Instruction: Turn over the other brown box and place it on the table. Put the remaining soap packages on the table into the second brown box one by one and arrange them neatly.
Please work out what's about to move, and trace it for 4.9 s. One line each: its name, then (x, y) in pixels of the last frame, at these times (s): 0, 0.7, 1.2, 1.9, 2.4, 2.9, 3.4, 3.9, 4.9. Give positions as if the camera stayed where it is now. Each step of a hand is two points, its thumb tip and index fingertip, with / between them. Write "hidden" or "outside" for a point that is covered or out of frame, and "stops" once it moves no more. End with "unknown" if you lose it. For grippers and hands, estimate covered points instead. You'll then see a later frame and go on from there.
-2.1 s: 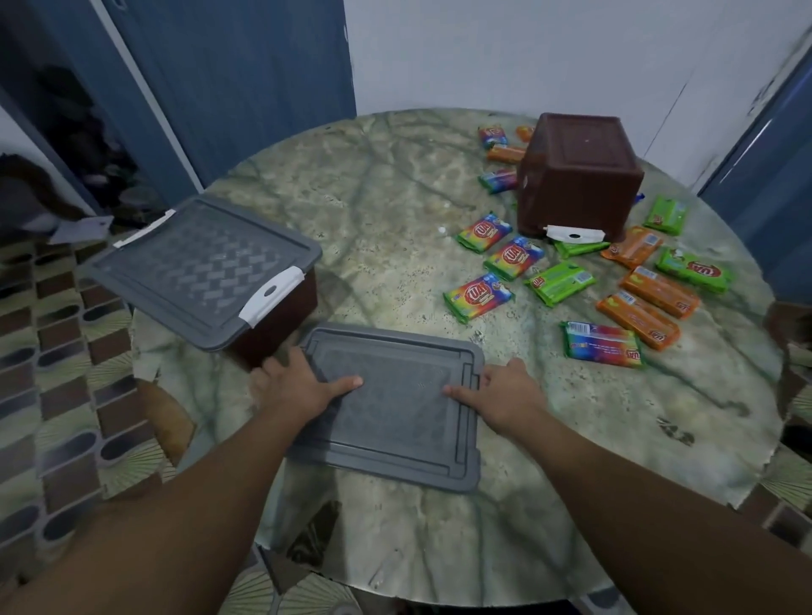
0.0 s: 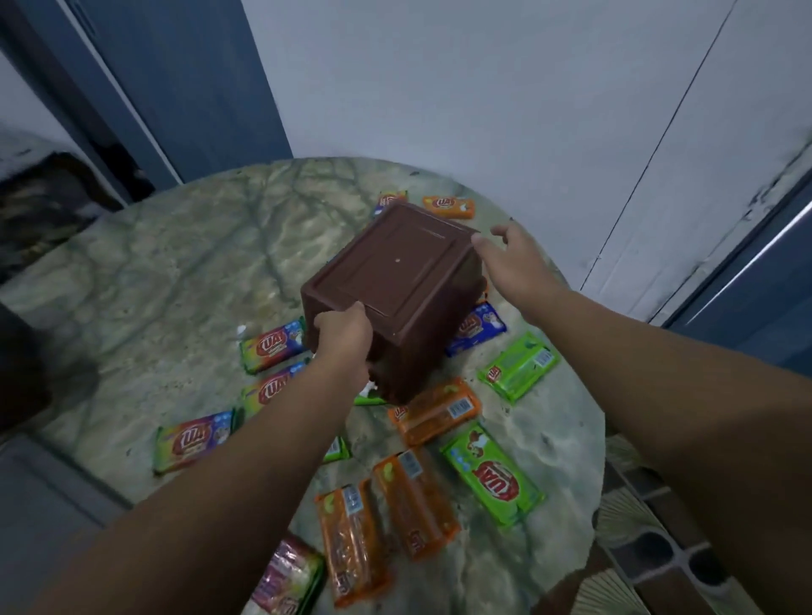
brown plastic box: (396, 292) (286, 347) outside outside outside outside stops
rainbow soap package: (287, 577) (287, 577) (287, 577) (287, 577) (287, 577) (287, 577) (312, 578) (277, 445) outside
orange soap package: (353, 541) (353, 541) (353, 541) (353, 541) (353, 541) (353, 541) (349, 525) (344, 498) outside
left hand: (354, 303)/(346, 316) (220, 338)/(218, 321) outside outside outside (282, 580)/(294, 548) (278, 614)/(328, 524) (294, 494)/(260, 443) outside/(92, 580)
right hand: (474, 234)/(489, 231) (439, 267)/(425, 276) (266, 484)/(238, 498) (169, 594)/(142, 595) (244, 565)/(236, 569) (336, 560)/(348, 524) (339, 567)/(377, 494) (303, 528)/(384, 479) outside/(169, 557)

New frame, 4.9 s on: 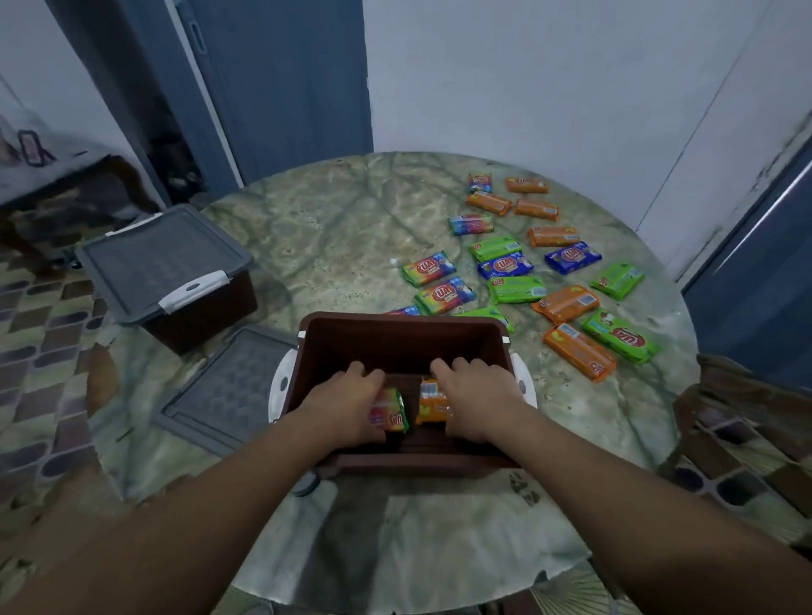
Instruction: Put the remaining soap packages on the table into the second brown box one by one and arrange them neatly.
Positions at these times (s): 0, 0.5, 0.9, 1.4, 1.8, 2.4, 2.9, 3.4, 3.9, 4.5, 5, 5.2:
brown plastic box: (406, 393) (493, 398) stops
rainbow soap package: (386, 411) (468, 434) (459, 402) (464, 392) (458, 387) (473, 381) (452, 410) (458, 428) (460, 412) (460, 402) stops
orange soap package: (434, 401) (507, 413) (493, 397) (488, 396) (492, 402) (490, 406) (499, 404) (499, 405) (498, 402) (509, 404) (500, 399) (521, 434)
left hand: (386, 439)/(380, 385) (466, 456)/(458, 397) (450, 421)/(452, 376) (466, 401)/(465, 376) (458, 371)/(457, 379) (482, 385)/(468, 383) (437, 406)/(438, 369) (442, 435)/(447, 388) (449, 424)/(455, 381) (447, 412)/(452, 379) stops
right hand: (447, 425)/(437, 365) (520, 435)/(504, 379) (504, 421)/(489, 370) (505, 423)/(489, 373) (513, 427)/(493, 374) (516, 422)/(497, 377) (519, 427)/(502, 381) (518, 428)/(501, 381) (519, 425)/(509, 372) (512, 391)/(502, 383) (499, 419)/(495, 369) (500, 391)/(499, 363)

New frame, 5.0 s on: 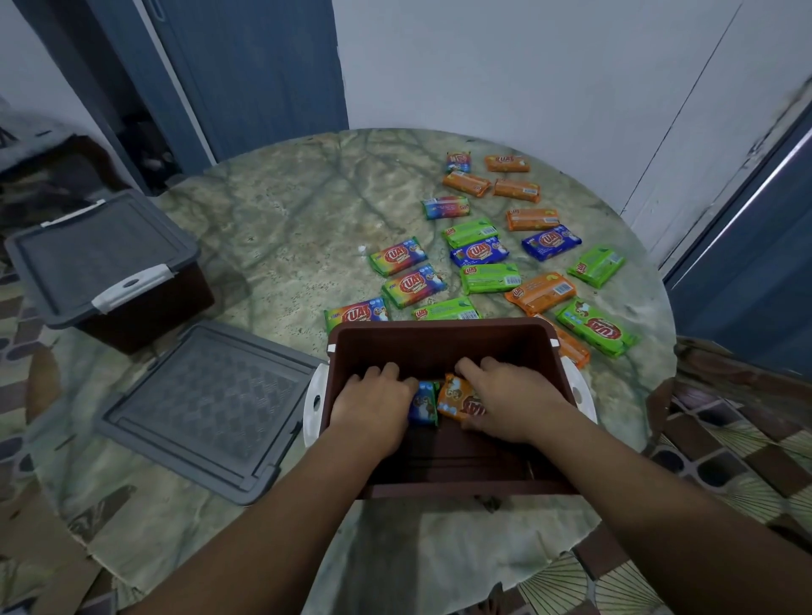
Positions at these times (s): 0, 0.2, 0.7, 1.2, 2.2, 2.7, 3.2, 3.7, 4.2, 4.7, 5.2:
rainbow soap package: (421, 403) (422, 404) (420, 403) (420, 400) (401, 384) stops
orange soap package: (462, 399) (483, 437) (458, 404) (453, 399) (466, 393) stops
rainbow soap package: (357, 313) (357, 313) (357, 313) (357, 313) (375, 310) (378, 317) (374, 257) (427, 410) (426, 431) (426, 441) (425, 438)
green soap package: (445, 311) (445, 311) (445, 311) (445, 311) (429, 313) (434, 323) (433, 266) (466, 407) (464, 422) (464, 423) (480, 437)
left hand: (402, 412)/(412, 377) (401, 414)/(412, 378) (396, 413)/(406, 377) (401, 410)/(412, 377) (366, 307)/(365, 302) (366, 331)/(357, 303) (390, 287)/(353, 254) (414, 444)/(412, 381) (414, 453)/(426, 394) (415, 465)/(426, 402) (417, 462)/(425, 404)
right hand: (460, 421)/(459, 367) (462, 391)/(463, 360) (461, 425)/(474, 372) (445, 419)/(454, 371) (427, 325)/(421, 301) (443, 333)/(429, 301) (416, 283)/(446, 254) (463, 445)/(467, 383) (473, 452)/(463, 376) (472, 455)/(465, 384) (476, 430)/(466, 407)

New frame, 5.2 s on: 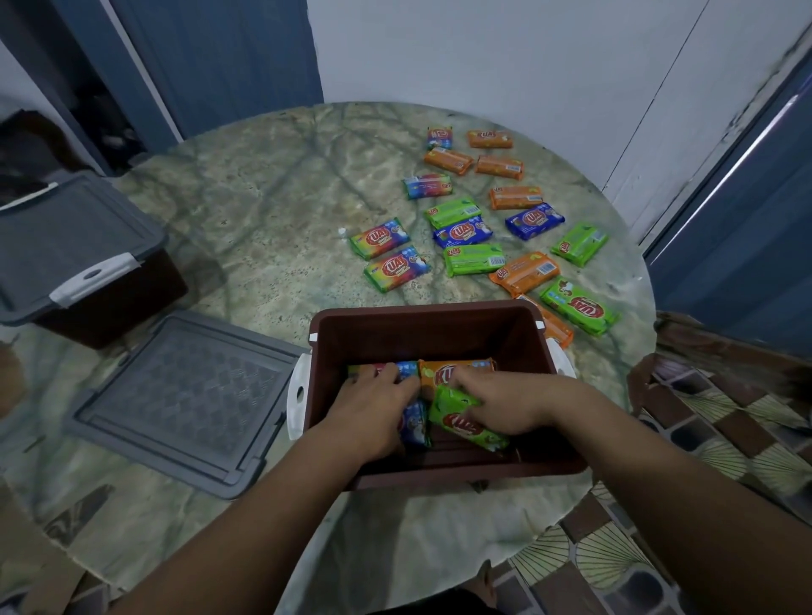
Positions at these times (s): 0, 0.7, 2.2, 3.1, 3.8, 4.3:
green soap package: (467, 420) (464, 418) (449, 424) (465, 424) stops
orange soap package: (554, 326) (554, 326) (554, 326) (558, 334) (567, 280) (451, 266)
green soap package: (579, 306) (579, 306) (579, 306) (575, 302) (583, 297) (512, 254)
left hand: (405, 448)/(411, 390) (404, 448)/(410, 392) (405, 438)/(412, 392) (543, 332)/(557, 310) (559, 309)/(560, 255) (463, 303)/(431, 245)
right hand: (463, 413)/(452, 390) (463, 402)/(451, 375) (452, 436)/(433, 386) (595, 324)/(586, 299) (565, 317)/(598, 292) (501, 276)/(536, 249)

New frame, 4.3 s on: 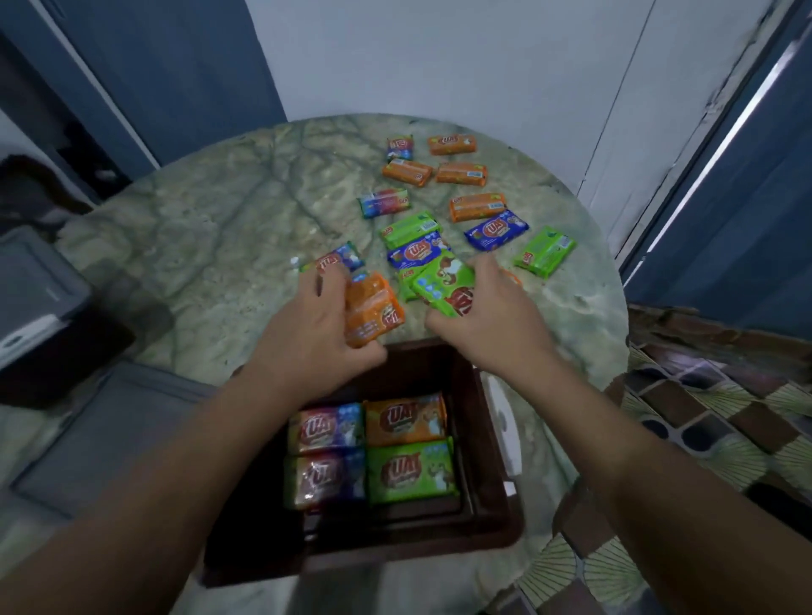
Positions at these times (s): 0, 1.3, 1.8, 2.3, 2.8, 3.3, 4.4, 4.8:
orange soap package: (370, 308) (354, 415) (350, 423) (348, 424) (354, 424) (355, 428) (349, 424) (348, 421)
green soap package: (445, 284) (407, 414) (406, 416) (407, 415) (407, 414) (409, 413) (409, 411) (408, 380)
left hand: (384, 349)/(349, 286) (326, 433)/(344, 403) (328, 415)/(333, 408) (338, 436)/(340, 389) (354, 432)/(344, 391) (352, 442)/(343, 403) (317, 444)/(332, 405) (319, 442)/(333, 400)
right hand: (426, 314)/(466, 279) (397, 442)/(388, 384) (399, 442)/(390, 383) (400, 443)/(392, 385) (400, 444)/(392, 387) (399, 446)/(392, 391) (403, 446)/(392, 387) (338, 432)/(378, 384)

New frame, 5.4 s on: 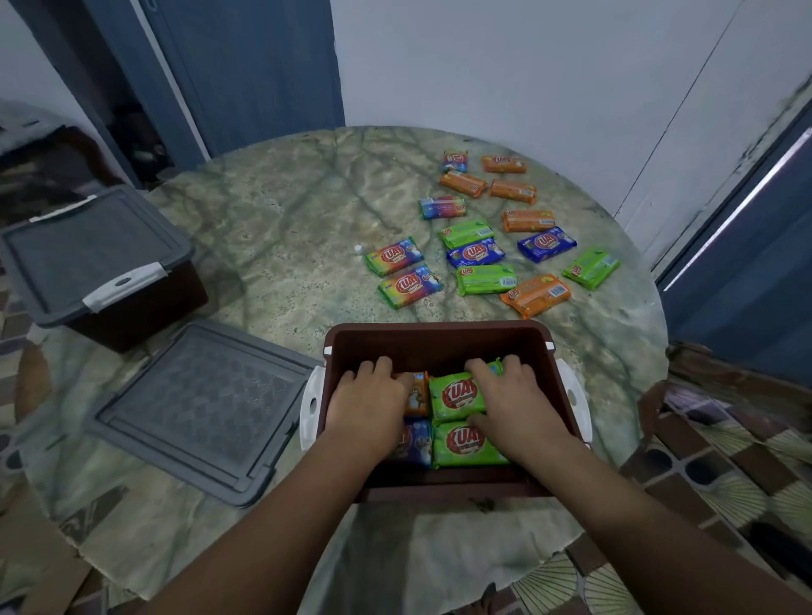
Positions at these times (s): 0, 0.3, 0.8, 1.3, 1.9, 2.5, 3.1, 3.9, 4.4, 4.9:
brown plastic box: (441, 411) (441, 411) (446, 413) (448, 393) (453, 348) stops
orange soap package: (416, 394) (411, 393) (411, 327) stops
green soap package: (462, 393) (455, 393) (464, 371) stops
rainbow soap package: (410, 287) (410, 287) (410, 287) (410, 287) (410, 287) (410, 287) (424, 284) (422, 233) (428, 349) (421, 378)
green soap package: (486, 279) (486, 279) (486, 279) (486, 279) (486, 279) (486, 279) (484, 275) (468, 227) (473, 342) (468, 357)
left hand: (393, 404)/(405, 373) (395, 405)/(408, 373) (416, 350)/(408, 318) (400, 328)/(398, 311) (408, 298)/(408, 275) (432, 286)/(412, 287) (427, 288)/(411, 270) (439, 251)/(410, 218) (434, 374)/(424, 320) (426, 384)/(429, 333)
right hand: (471, 415)/(467, 362) (461, 413)/(468, 366) (467, 363)/(473, 316) (470, 325)/(471, 309) (474, 292)/(474, 276) (470, 298)/(475, 282) (473, 263)/(478, 259) (461, 251)/(487, 210) (481, 373)/(474, 317) (481, 385)/(468, 329)

